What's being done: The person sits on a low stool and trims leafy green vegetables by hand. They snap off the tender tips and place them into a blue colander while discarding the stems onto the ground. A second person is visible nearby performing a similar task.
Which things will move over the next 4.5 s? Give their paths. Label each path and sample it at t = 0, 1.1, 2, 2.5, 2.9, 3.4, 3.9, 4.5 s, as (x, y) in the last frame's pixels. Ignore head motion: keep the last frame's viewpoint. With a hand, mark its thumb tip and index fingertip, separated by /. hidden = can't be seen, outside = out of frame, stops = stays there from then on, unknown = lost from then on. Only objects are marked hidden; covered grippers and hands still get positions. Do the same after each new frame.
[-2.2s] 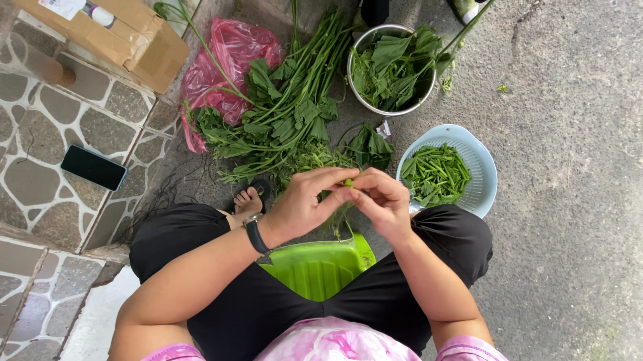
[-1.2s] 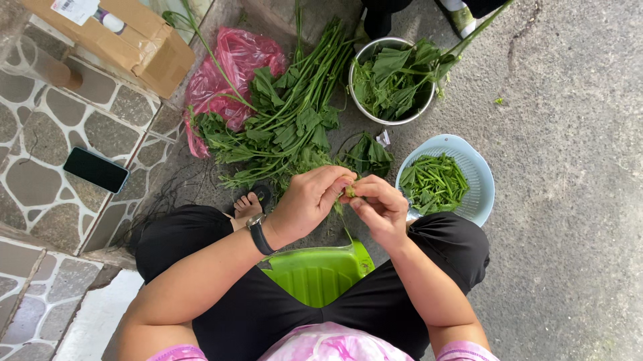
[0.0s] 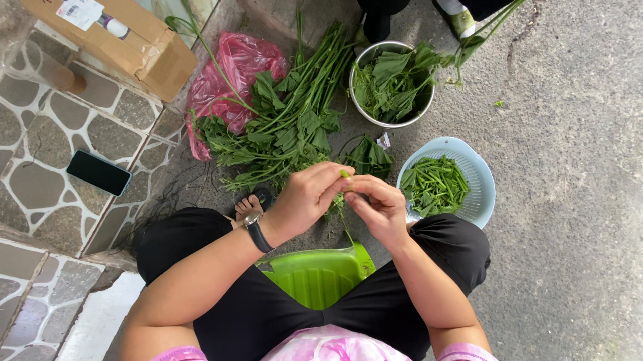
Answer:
leafy green vegetable shoot: (342, 187) (339, 176) (290, 143) (261, 62) (360, 177) (363, 192) (363, 201) (362, 203)
left hand: (347, 179)/(355, 173) (346, 174)/(349, 173) (286, 113)/(298, 120) (252, 90)/(251, 73) (353, 183)/(359, 170) (364, 197)/(368, 187) (373, 205)/(374, 198) (371, 212)/(372, 206)
right hand: (342, 195)/(342, 189) (334, 199)/(333, 197) (321, 256)/(314, 253) (332, 197)/(339, 184) (376, 175)/(373, 162) (373, 191)/(373, 183) (374, 205)/(375, 194) (381, 209)/(378, 198)

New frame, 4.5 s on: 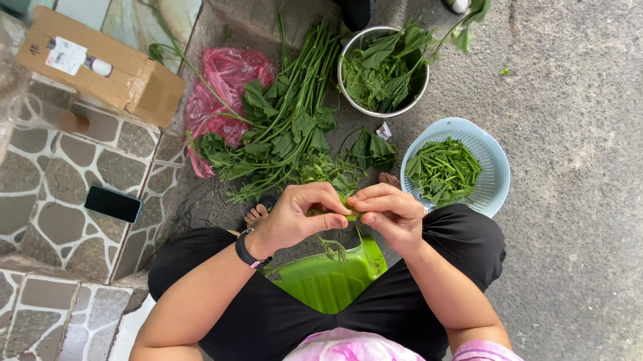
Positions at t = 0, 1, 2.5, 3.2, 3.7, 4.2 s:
leafy green vegetable shoot: (340, 213) (361, 220) (340, 211) (343, 199) (336, 191) (278, 159)
left hand: (350, 221)/(350, 215) (366, 232)/(366, 222) (346, 214)/(354, 209) (349, 203)/(361, 190) (335, 174)/(344, 178) (272, 120)/(288, 129)
right hand: (361, 216)/(356, 206) (380, 222)/(369, 204) (428, 175)/(429, 156) (354, 203)/(351, 200) (336, 225)/(336, 225) (324, 216)/(318, 211)

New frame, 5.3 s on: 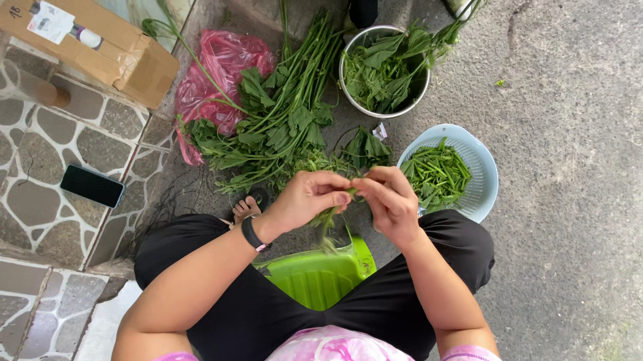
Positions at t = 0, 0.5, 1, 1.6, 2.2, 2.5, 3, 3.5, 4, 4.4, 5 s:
leafy green vegetable shoot: (337, 203) (343, 206) (333, 197) (352, 203) (334, 195) (301, 153) (343, 180) (298, 133) (330, 190) (327, 204) (327, 198)
left hand: (351, 199)/(357, 189) (353, 212)/(355, 203) (346, 198)/(351, 181) (356, 197)/(362, 189) (346, 176)/(350, 164) (299, 147)/(304, 144) (335, 175)/(344, 170) (302, 137)/(307, 128) (344, 176)/(353, 174) (337, 181)/(347, 179) (348, 188)/(358, 177)
right hand: (360, 187)/(355, 181) (354, 208)/(359, 197) (445, 156)/(449, 151) (362, 193)/(362, 197) (339, 192)/(346, 168) (368, 194)/(360, 191) (345, 194)/(343, 168) (385, 168)/(383, 171) (345, 185)/(346, 171) (353, 186)/(352, 186) (353, 181)/(355, 180)

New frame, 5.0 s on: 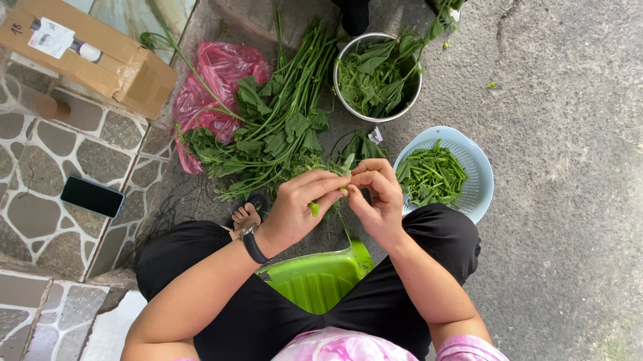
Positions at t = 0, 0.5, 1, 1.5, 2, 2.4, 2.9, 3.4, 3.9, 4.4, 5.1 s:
leafy green vegetable shoot: (323, 201) (213, 143) (313, 194) (322, 204) (313, 201) (260, 178) (269, 184) (329, 192) (323, 182) (308, 169) (334, 186)
left hand: (344, 190)/(353, 179) (226, 107)/(232, 97) (315, 173)/(326, 169) (332, 185)/(342, 177) (344, 191)/(350, 181) (278, 130)/(290, 130) (297, 141)/(307, 138) (346, 191)/(334, 145) (337, 176)/(345, 162) (334, 180)/(339, 152) (342, 186)/(347, 173)
right hand: (349, 184)/(351, 183) (352, 180)/(350, 184) (339, 184)/(338, 175) (344, 193)/(343, 193) (349, 188)/(349, 186) (352, 184)/(349, 183) (341, 191)/(349, 161) (358, 179)/(353, 174) (340, 189)/(349, 165) (399, 176)/(385, 157) (349, 186)/(347, 178)

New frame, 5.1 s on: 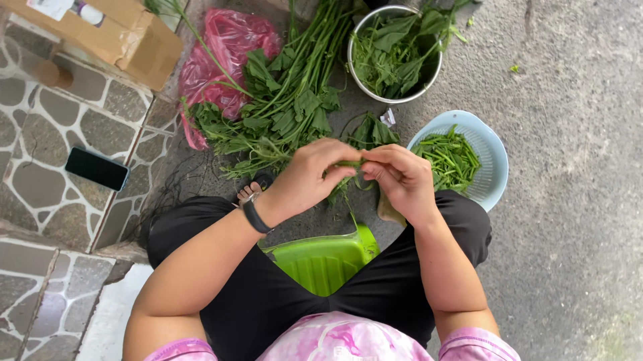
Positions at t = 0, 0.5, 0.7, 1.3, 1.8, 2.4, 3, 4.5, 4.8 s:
leafy green vegetable shoot: (347, 165) (356, 172) (356, 168) (359, 168) (362, 170) (359, 166) (349, 168) (347, 151) (337, 143)
left hand: (355, 166)/(361, 153) (356, 169)/(366, 163) (354, 164)/(363, 156) (362, 173)/(368, 156) (360, 166)/(370, 157) (355, 154)/(361, 154) (359, 158)/(359, 149) (349, 146)/(349, 145) (333, 129)/(339, 141)
right hand: (362, 166)/(361, 158) (364, 170)/(362, 163) (364, 167)/(363, 158) (368, 170)/(370, 161) (368, 172)/(371, 163) (367, 166)/(367, 150) (349, 159)/(347, 164) (345, 160)/(341, 158) (337, 168)/(334, 168)

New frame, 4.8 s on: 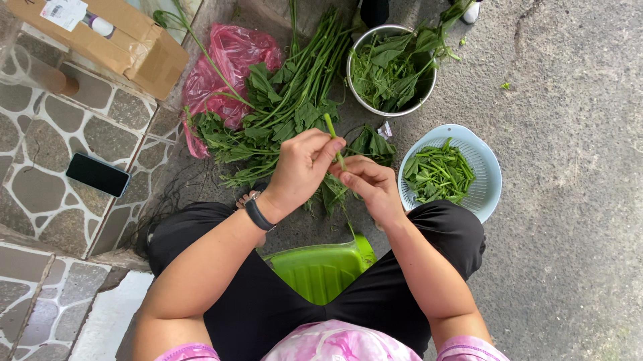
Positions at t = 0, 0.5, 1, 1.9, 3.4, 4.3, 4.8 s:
leafy green vegetable shoot: (338, 152) (327, 148) (340, 147) (254, 106) (353, 171) (345, 157) hidden
left hand: (334, 139)/(339, 151) (319, 121)/(332, 136) (340, 147)/(345, 151) (252, 90)/(253, 66) (356, 178)/(364, 162) (303, 119)/(327, 127) (294, 135)/(304, 125)
right hand: (337, 176)/(334, 176) (339, 189)/(328, 184) (333, 175)/(328, 179) (327, 195)/(323, 175) (362, 170)/(361, 163) (406, 164)/(399, 161) (350, 177)/(346, 166)

